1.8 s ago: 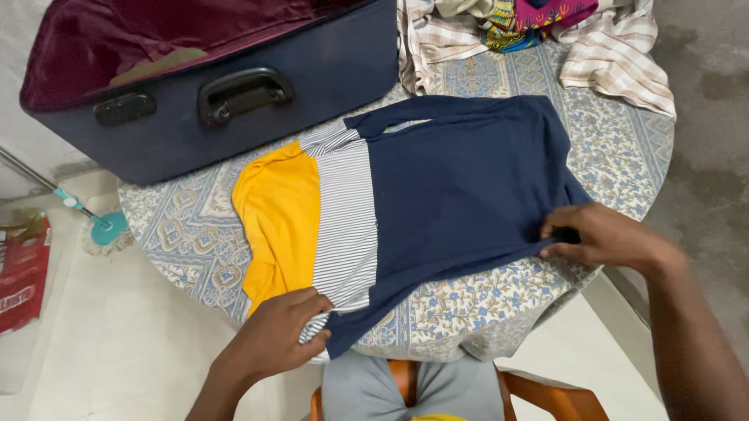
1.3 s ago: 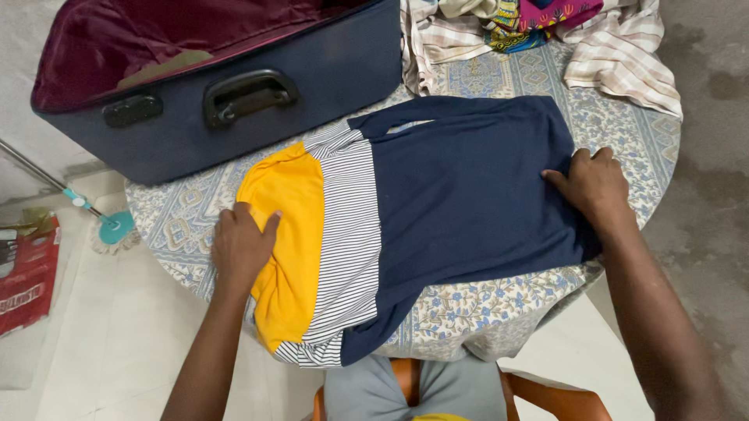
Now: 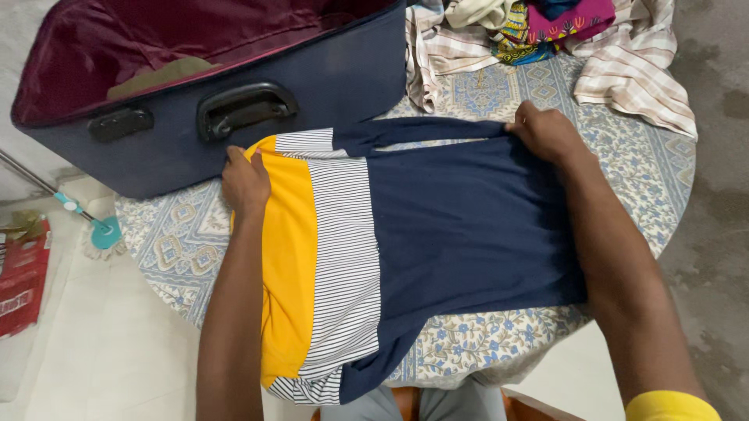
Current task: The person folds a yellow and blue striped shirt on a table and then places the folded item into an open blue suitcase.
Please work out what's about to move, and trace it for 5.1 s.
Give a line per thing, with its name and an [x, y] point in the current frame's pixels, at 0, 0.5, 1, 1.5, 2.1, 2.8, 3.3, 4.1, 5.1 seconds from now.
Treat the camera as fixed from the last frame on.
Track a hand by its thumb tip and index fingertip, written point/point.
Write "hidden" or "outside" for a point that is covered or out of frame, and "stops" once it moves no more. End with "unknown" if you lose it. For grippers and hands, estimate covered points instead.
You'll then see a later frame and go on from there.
yellow, striped and navy long-sleeve shirt: [415, 239] [414, 239] [414, 244] [413, 236] [418, 239] [418, 239] [422, 232] [429, 242] [428, 249]
left hand: [260, 153]/[244, 155] [269, 169]/[250, 175] [333, 175]/[322, 155] [332, 195]/[321, 167] [334, 406]/[346, 354] [300, 389]/[312, 361] [279, 333]/[286, 301] [341, 372]/[336, 358] outside/[358, 402]
right hand: [505, 131]/[521, 124] [524, 141]/[538, 132] [499, 134]/[508, 106] [504, 147]/[508, 113] [538, 314]/[534, 277] [558, 296]/[551, 290] [537, 278]/[541, 265] [538, 328]/[539, 298] outside

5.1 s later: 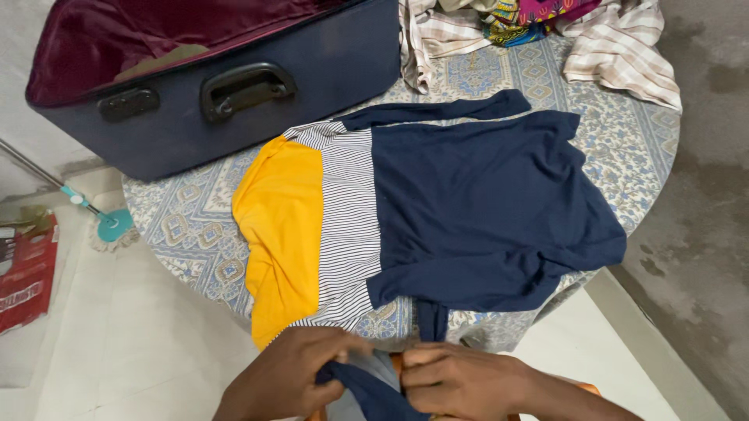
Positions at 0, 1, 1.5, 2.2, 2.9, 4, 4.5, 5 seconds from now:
yellow, striped and navy long-sleeve shirt: [418, 216] [419, 224] [422, 224] [412, 204] [406, 198] [417, 225] [418, 219] [426, 215]
left hand: [338, 391]/[352, 354] [307, 211]/[313, 208] [284, 330]/[260, 298] [256, 267]/[242, 257] [262, 288]/[243, 242] [207, 281]/[222, 279] [236, 222]/[235, 224] [225, 231]/[190, 231]
right hand: outside/[428, 402] [448, 173]/[451, 147] [590, 293]/[578, 247] [580, 179]/[591, 191] [536, 199]/[540, 188] [538, 222]/[542, 202] [452, 198]/[446, 193] [431, 136]/[434, 114]

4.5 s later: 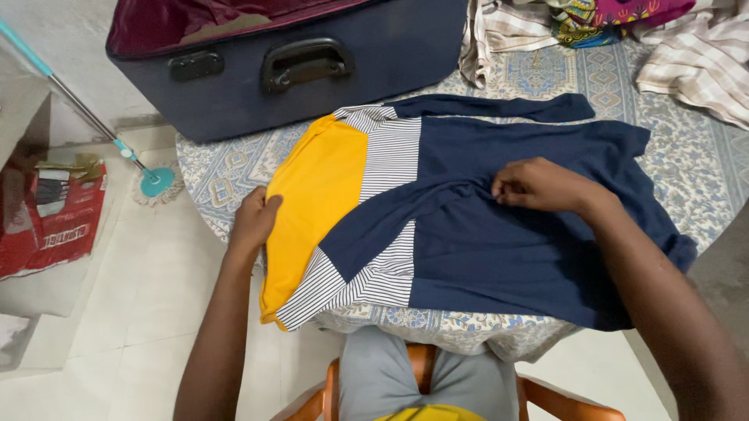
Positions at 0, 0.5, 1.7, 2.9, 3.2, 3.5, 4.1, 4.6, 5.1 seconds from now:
yellow, striped and navy long-sleeve shirt: [459, 218] [467, 215] [467, 216] [473, 207] [473, 203] [477, 201] [479, 219] [483, 227] [480, 228]
left hand: [281, 195]/[279, 197] [270, 202]/[237, 198] [311, 114]/[303, 113] [328, 289]/[327, 255] [333, 295]/[330, 258] [331, 298]/[331, 267] [317, 181]/[306, 173] [341, 138]/[322, 135] [337, 127]/[319, 122]
right hand: [501, 201]/[495, 195] [485, 135]/[491, 113] [625, 97]/[658, 83] [620, 306]/[624, 296] [612, 315]/[609, 297] [694, 289]/[684, 277] [602, 182]/[603, 172] [580, 114]/[595, 96] [572, 99]/[575, 86]

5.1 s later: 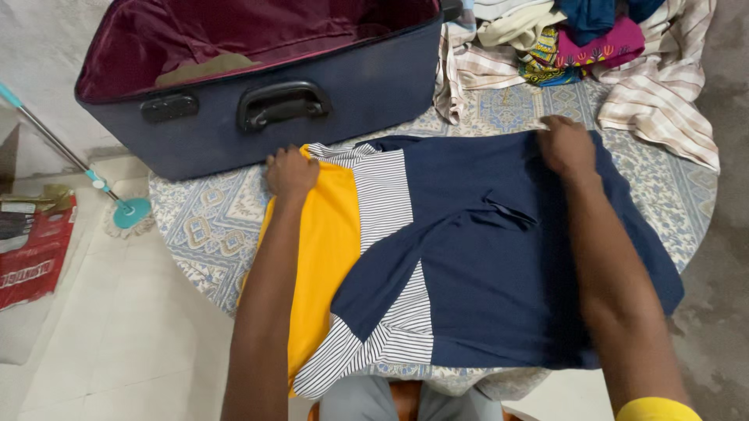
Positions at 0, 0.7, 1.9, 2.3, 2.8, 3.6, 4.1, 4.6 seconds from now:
yellow, striped and navy long-sleeve shirt: [459, 257] [457, 253] [457, 258] [455, 260] [451, 252] [451, 258] [453, 239] [451, 244]
left hand: [313, 160]/[295, 154] [298, 144]/[289, 145] [306, 157]/[288, 152] [301, 157]/[295, 158] [278, 156]/[273, 150] [282, 165]/[271, 162] [256, 145]/[249, 149] [281, 180]/[253, 172]
right hand: [540, 133]/[542, 120] [513, 117]/[520, 115] [527, 95]/[542, 91] [522, 167]/[526, 140] [517, 125]/[529, 106] [563, 155]/[579, 141] [584, 93]/[604, 83] [542, 147]/[559, 114]

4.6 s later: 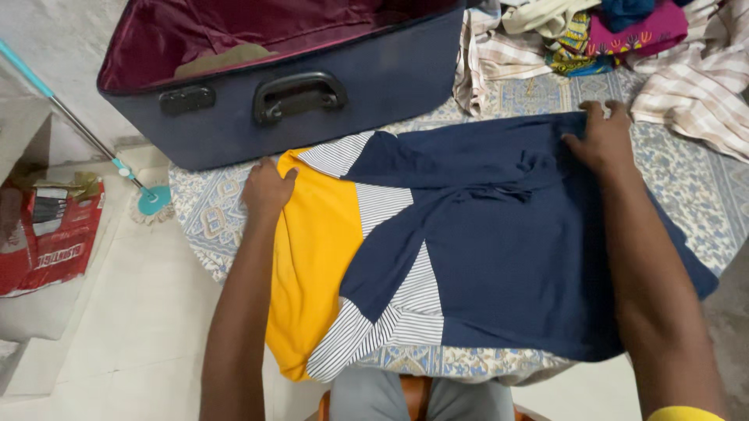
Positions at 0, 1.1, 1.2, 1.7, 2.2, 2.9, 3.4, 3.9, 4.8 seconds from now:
yellow, striped and navy long-sleeve shirt: [466, 239] [463, 238] [463, 239] [459, 235] [462, 229] [462, 221] [459, 221] [457, 226] [462, 222]
left hand: [296, 171]/[268, 163] [326, 361]/[317, 329] [312, 352]/[312, 329] [295, 304]/[298, 314] [304, 315]/[294, 313] [297, 276]/[281, 251] [287, 328]/[257, 293] [263, 332]/[259, 307] [326, 270]/[299, 249]
right hand: [565, 140]/[586, 105] [534, 351]/[538, 311] [538, 356]/[537, 319] [551, 323]/[549, 300] [672, 297]/[682, 284] [686, 204]/[702, 208] [680, 249]/[707, 229] [693, 242]/[698, 218] [517, 199]/[520, 188]

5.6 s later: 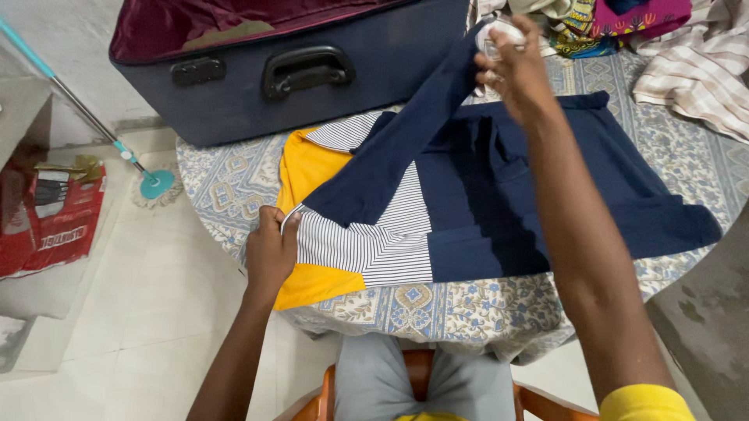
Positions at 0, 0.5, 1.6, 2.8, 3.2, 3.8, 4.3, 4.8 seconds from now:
left hand: [297, 217]/[282, 223] [308, 227]/[285, 221] [353, 242]/[334, 192] [358, 213]/[357, 197] [361, 237]/[354, 232] [316, 253]/[319, 244] [320, 267]/[312, 262] [352, 196]/[334, 195]
right hand: [502, 42]/[514, 24] [392, 159]/[383, 141] [391, 49]/[385, 28] [559, 122]/[559, 99] [549, 182]/[553, 147] [604, 193]/[598, 182] [603, 225]/[580, 211] [588, 180]/[597, 170]

